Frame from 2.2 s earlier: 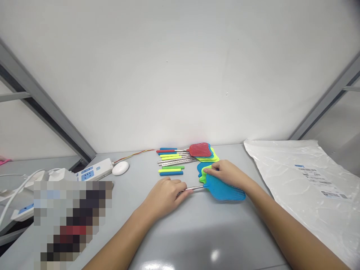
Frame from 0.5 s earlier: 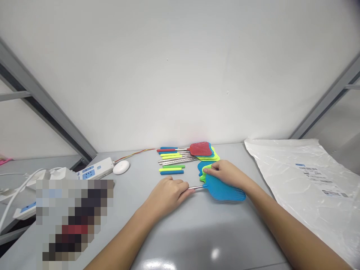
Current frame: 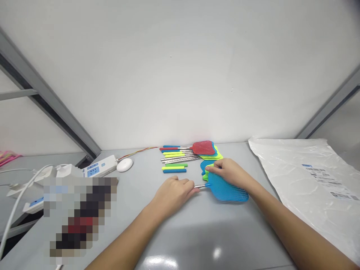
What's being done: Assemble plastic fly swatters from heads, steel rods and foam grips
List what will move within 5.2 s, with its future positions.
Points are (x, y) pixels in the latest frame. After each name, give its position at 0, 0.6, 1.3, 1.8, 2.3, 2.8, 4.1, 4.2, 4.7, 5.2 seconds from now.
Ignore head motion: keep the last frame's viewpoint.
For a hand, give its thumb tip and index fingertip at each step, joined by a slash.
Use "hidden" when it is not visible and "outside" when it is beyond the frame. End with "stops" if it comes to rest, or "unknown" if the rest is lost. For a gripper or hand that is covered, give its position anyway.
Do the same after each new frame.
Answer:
blue telescopic fly swatter: (223, 189) (206, 159) (210, 158) (210, 158) (210, 158) (213, 156) (197, 142) (180, 137) (157, 158) (158, 161)
left hand: (197, 190)/(188, 192) (183, 173)/(177, 178) (197, 180)/(193, 194) (196, 179)/(191, 192) (197, 183)/(199, 193) (198, 183)/(195, 195) (194, 176)/(198, 181) (188, 172)/(195, 172) (168, 160)/(174, 160) (172, 162)/(174, 166)
right hand: (207, 167)/(221, 174) (223, 144)/(217, 153) unknown

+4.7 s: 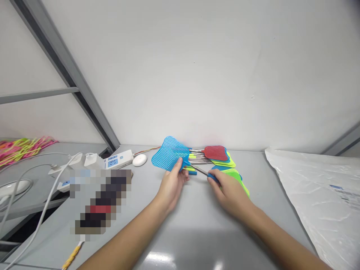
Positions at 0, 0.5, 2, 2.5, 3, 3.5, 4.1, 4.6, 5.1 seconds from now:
blue telescopic fly swatter: (172, 156) (172, 159) (176, 159) (183, 163) (182, 163) (184, 163) (185, 165) (183, 166) (174, 160)
left hand: (183, 159)/(188, 161) (185, 162)/(187, 167) (196, 168)/(201, 168) (203, 175)/(207, 179) (197, 169)/(200, 170) (199, 170)/(203, 171) (203, 175)/(203, 176) (204, 174)/(203, 177) (200, 171)/(203, 171)
right hand: (210, 179)/(207, 180) (210, 178)/(209, 182) (208, 180)/(213, 189) (206, 181)/(206, 186) (208, 180)/(213, 188) (209, 179)/(207, 180) (207, 179)/(209, 184) (208, 180)/(212, 187) (208, 181)/(214, 188)

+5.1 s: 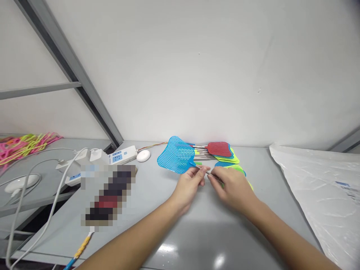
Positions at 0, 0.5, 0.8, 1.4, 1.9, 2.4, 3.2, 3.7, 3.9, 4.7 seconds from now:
blue telescopic fly swatter: (178, 156) (158, 146) (148, 141) (144, 143) (135, 143) (116, 149) (98, 141) (103, 144) (93, 145) (106, 144)
left hand: (204, 166)/(207, 167) (190, 158)/(197, 161) (187, 157)/(194, 160) (194, 161)/(201, 165) (202, 165)/(208, 173) (200, 163)/(206, 171) (201, 163)/(207, 166) (201, 163)/(208, 169) (195, 160)/(202, 163) (203, 166)/(205, 169)
right hand: (213, 176)/(219, 183) (214, 177)/(219, 184) (214, 177)/(217, 183) (215, 176)/(222, 185) (214, 176)/(219, 182) (219, 174)/(222, 178) (219, 172)/(218, 173) (216, 173)/(218, 173) (220, 171)/(225, 173) (216, 172)/(222, 179)

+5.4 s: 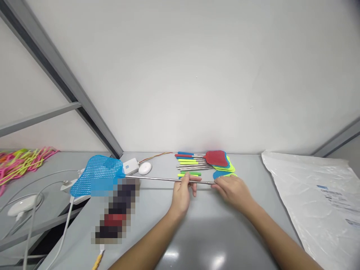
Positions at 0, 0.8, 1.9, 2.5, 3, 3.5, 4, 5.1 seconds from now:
blue telescopic fly swatter: (101, 175) (77, 192) (57, 187) (44, 181) (18, 191) (34, 168) (64, 165) (57, 174)
left hand: (189, 173)/(201, 179) (201, 180)/(211, 179) (196, 176)/(198, 193) (190, 175)/(190, 192) (208, 181)/(204, 199) (197, 175)/(193, 191) (151, 167)/(161, 171) (165, 176)/(176, 178)
right hand: (214, 184)/(219, 188) (212, 189)/(218, 190) (221, 185)/(224, 187) (223, 185)/(229, 188) (230, 190)/(235, 193) (247, 189)/(253, 193) (250, 185)/(249, 183) (253, 183)/(253, 186)

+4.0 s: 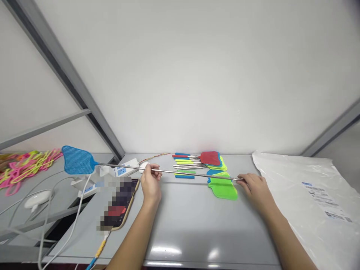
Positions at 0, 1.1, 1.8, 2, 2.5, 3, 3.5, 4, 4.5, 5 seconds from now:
blue telescopic fly swatter: (79, 161) (74, 167) (77, 172) (77, 178) (84, 181) (108, 183) (118, 184) (119, 184) (124, 178) (121, 184)
left hand: (150, 165)/(158, 168) (161, 172)/(171, 174) (162, 172)/(174, 175) (167, 175)/(181, 176) (150, 172)/(165, 170) (162, 173)/(176, 173) (171, 174)/(186, 176) (172, 174)/(188, 173) (156, 172)/(173, 170) (175, 175)/(190, 173)
right hand: (239, 181)/(238, 180) (240, 179)/(240, 182) (233, 182)/(229, 179) (227, 182)/(222, 177) (222, 175)/(218, 172) (227, 173)/(223, 171) (225, 175)/(220, 172) (225, 175)/(220, 174) (226, 176)/(221, 174) (224, 178)/(217, 175)

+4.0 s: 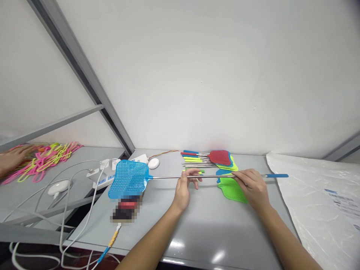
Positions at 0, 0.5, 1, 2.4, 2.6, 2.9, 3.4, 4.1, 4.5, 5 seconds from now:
blue telescopic fly swatter: (130, 178) (135, 172) (132, 179) (159, 175) (160, 174) (162, 172) (159, 171) (139, 169) stops
left hand: (182, 171)/(198, 172) (166, 168)/(183, 167) (185, 172)/(200, 171) (182, 169)/(196, 167) (179, 169)/(193, 165) (173, 170)/(180, 161) (176, 169)/(187, 165) (169, 167)/(184, 167) (173, 168)/(187, 168) (176, 167)/(190, 168)
right hand: (236, 176)/(232, 174) (237, 177)/(233, 175) (235, 179)/(229, 175) (234, 178)/(228, 175) (233, 179)/(228, 175) (233, 179)/(228, 175) (228, 181)/(223, 177) (228, 181)/(227, 179) stops

